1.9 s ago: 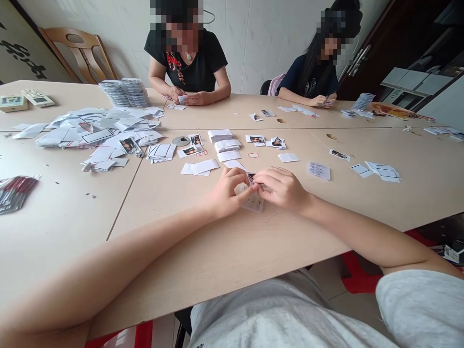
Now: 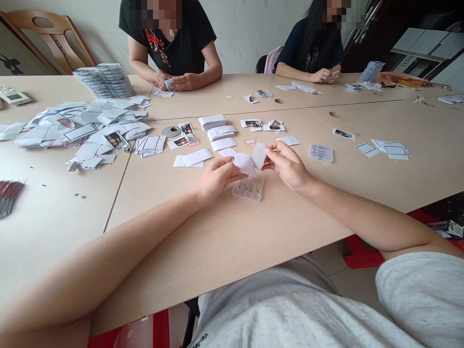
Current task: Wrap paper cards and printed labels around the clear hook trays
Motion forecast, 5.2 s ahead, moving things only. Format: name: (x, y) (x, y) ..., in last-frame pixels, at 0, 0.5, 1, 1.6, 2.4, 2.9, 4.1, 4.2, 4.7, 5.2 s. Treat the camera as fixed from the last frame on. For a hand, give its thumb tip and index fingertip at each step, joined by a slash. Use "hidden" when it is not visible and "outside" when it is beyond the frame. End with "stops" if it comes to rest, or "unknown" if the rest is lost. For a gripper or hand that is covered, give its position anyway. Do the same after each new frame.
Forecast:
clear plastic hook tray: (248, 189) (248, 189) (248, 189) (248, 189) (248, 189) (248, 189) (248, 189) (248, 189) (248, 189) (251, 180)
black printed label: (259, 156) (259, 154) (260, 152) (261, 152) (261, 155) (260, 155) (275, 144) (274, 141) (236, 165) (232, 159)
white backing paper: (244, 163) (243, 162) (244, 160) (243, 160) (243, 159) (244, 160) (236, 154) stops
left hand: (241, 169)/(243, 170) (239, 165)/(242, 167) (238, 162)/(241, 161) (234, 161)/(242, 159) (233, 161)/(241, 156) (232, 162)/(236, 158) (235, 157)/(233, 158) (238, 160)/(237, 165) (243, 180)/(242, 182) (243, 175)/(247, 167)
right hand: (266, 150)/(268, 153) (267, 148)/(269, 153) (268, 146)/(271, 152) (268, 146)/(269, 152) (265, 153)/(258, 152) (264, 155)/(257, 152) (282, 137)/(284, 142) (281, 137)/(284, 142) (245, 184)/(240, 179) (256, 191)/(243, 159)

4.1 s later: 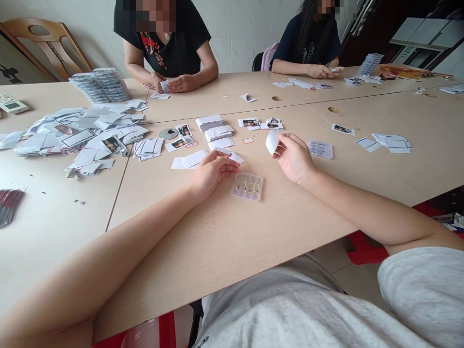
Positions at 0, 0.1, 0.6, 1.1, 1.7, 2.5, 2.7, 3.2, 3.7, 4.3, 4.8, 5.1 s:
clear plastic hook tray: (247, 187) (247, 187) (247, 187) (249, 180) (256, 181) (254, 179) (253, 178) (247, 175) (249, 178) (249, 178) (251, 175) (250, 173)
black printed label: (273, 142) (272, 139) (234, 165) (229, 159) (239, 171) (264, 150) (259, 160) (251, 165) (250, 166) (248, 172) (250, 165) (251, 164)
left hand: (232, 157)/(231, 158) (236, 160)/(235, 165) (241, 181)/(241, 182) (241, 175)/(245, 167) (250, 186)/(249, 178) (256, 192)/(242, 171) (252, 190)/(244, 168) (251, 172)/(233, 170) (243, 168)/(238, 172) (247, 171)/(239, 174) (243, 170)/(238, 169) (242, 167)/(236, 167)
right hand: (279, 136)/(282, 140) (279, 135)/(282, 140) (243, 184)/(238, 179) (255, 191)/(241, 159) (260, 179)/(254, 173) (266, 152)/(267, 160) (261, 164)/(263, 171) (254, 167)/(267, 179) (254, 165)/(267, 176) (253, 172)/(258, 176) (256, 162)/(261, 172) (256, 162)/(261, 170)

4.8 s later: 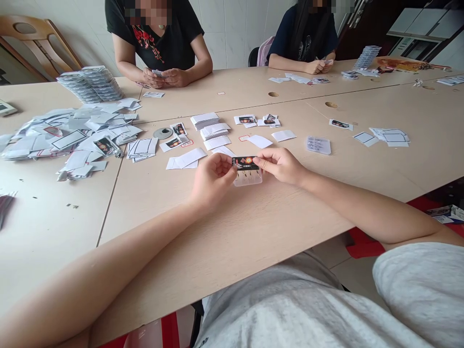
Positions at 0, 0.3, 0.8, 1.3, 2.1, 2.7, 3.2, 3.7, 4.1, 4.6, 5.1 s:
left hand: (239, 169)/(233, 168) (238, 166)/(231, 166) (236, 163)/(230, 168) (235, 164)/(230, 170) (234, 166)/(228, 173) (233, 167)/(229, 173) (232, 168)/(228, 174) (233, 164)/(226, 171) (233, 161)/(232, 162) (242, 159)/(244, 175) (251, 172)/(252, 169)
right hand: (252, 160)/(258, 170) (252, 160)/(257, 169) (251, 161)/(262, 171) (252, 162)/(266, 171) (251, 163)/(262, 172) (250, 163)/(262, 173) (250, 164)/(263, 173) (250, 160)/(270, 169) (256, 157)/(278, 166) (254, 164)/(279, 171) (255, 158)/(278, 164)

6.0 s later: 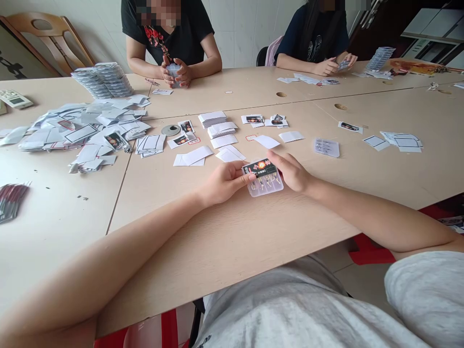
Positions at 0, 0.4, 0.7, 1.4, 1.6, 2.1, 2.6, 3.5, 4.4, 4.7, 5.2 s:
clear plastic hook tray: (263, 179) (265, 185) (261, 190) (262, 179) (262, 178) (256, 162) (247, 111) (245, 99) stops
black printed label: (260, 168) (262, 175) (260, 180) (262, 167) (262, 168) (253, 153) (247, 107) (245, 97) stops
white backing paper: (233, 153) (233, 153) (233, 153) (233, 153) (233, 153) (233, 153) (233, 153) (233, 153) (218, 160) stops
clear plastic hook tray: (327, 148) (327, 148) (327, 148) (327, 148) (327, 148) (327, 148) (327, 148) (310, 152) (254, 172) stops
left hand: (261, 177)/(261, 175) (258, 171)/(258, 185) (257, 171)/(252, 188) (256, 169)/(251, 180) (255, 169)/(253, 179) (246, 156)/(245, 166) (242, 162)/(238, 153) (246, 167)/(244, 154) (249, 187)/(258, 173) (247, 182)/(249, 166) (244, 184)/(250, 168)
right hand: (268, 153)/(267, 176) (264, 159)/(275, 179) (257, 170)/(279, 181) (259, 178)/(270, 184) (259, 177)/(265, 184) (265, 169)/(278, 175) (264, 110)/(266, 118) (318, 151)/(318, 149) (263, 187)/(260, 176) (264, 183)/(260, 176) (264, 188)/(263, 175)

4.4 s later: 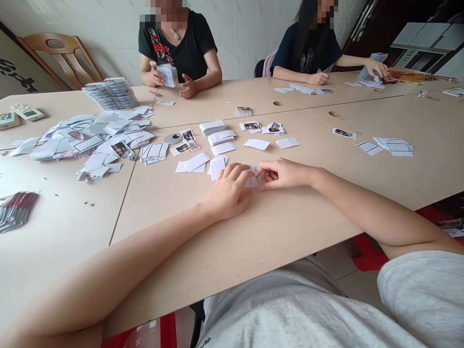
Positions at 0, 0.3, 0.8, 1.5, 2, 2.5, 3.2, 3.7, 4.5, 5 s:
clear plastic hook tray: (252, 177) (250, 175) (250, 176) (255, 178) (261, 187) stops
black printed label: (274, 128) (274, 128) (274, 128) (274, 128) (274, 128) (275, 127) (277, 136) (276, 136) (277, 138) (277, 134)
left hand: (248, 191)/(256, 178) (246, 187)/(248, 172) (243, 188)/(249, 173) (251, 192)/(249, 173) (257, 202)/(256, 179) stops
right hand: (261, 191)/(259, 181) (262, 188)/(259, 181) (263, 192)/(261, 180) (268, 153)/(271, 156) (285, 128)/(285, 130) (279, 115)/(278, 127) (284, 138)/(281, 137) (280, 139)/(284, 134) (280, 136)/(280, 134) (280, 139)/(278, 140)

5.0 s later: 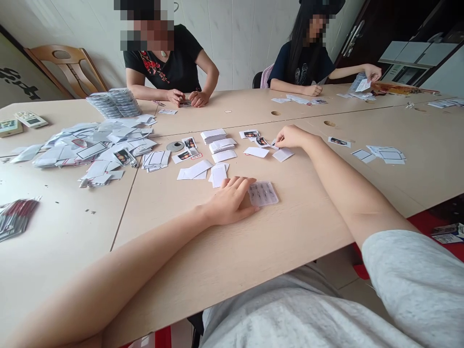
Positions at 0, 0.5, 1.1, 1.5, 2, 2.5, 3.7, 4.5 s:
black printed label: (276, 143) (291, 99) (250, 175) (249, 172) (248, 177) (251, 179) (256, 179) (261, 172)
left hand: (258, 208)/(257, 183) (257, 208)/(257, 185) (258, 188)/(252, 196) (254, 184)/(244, 194) (254, 186)/(246, 195) (255, 187)/(248, 198) (252, 184)/(253, 190) (254, 184)/(255, 182)
right hand: (279, 147)/(277, 148) (294, 99)/(292, 103) (256, 188)/(262, 192) (259, 185)/(258, 189) (256, 192)/(259, 188) (261, 188)/(263, 190) (262, 178)/(265, 179) (266, 167)/(269, 172)

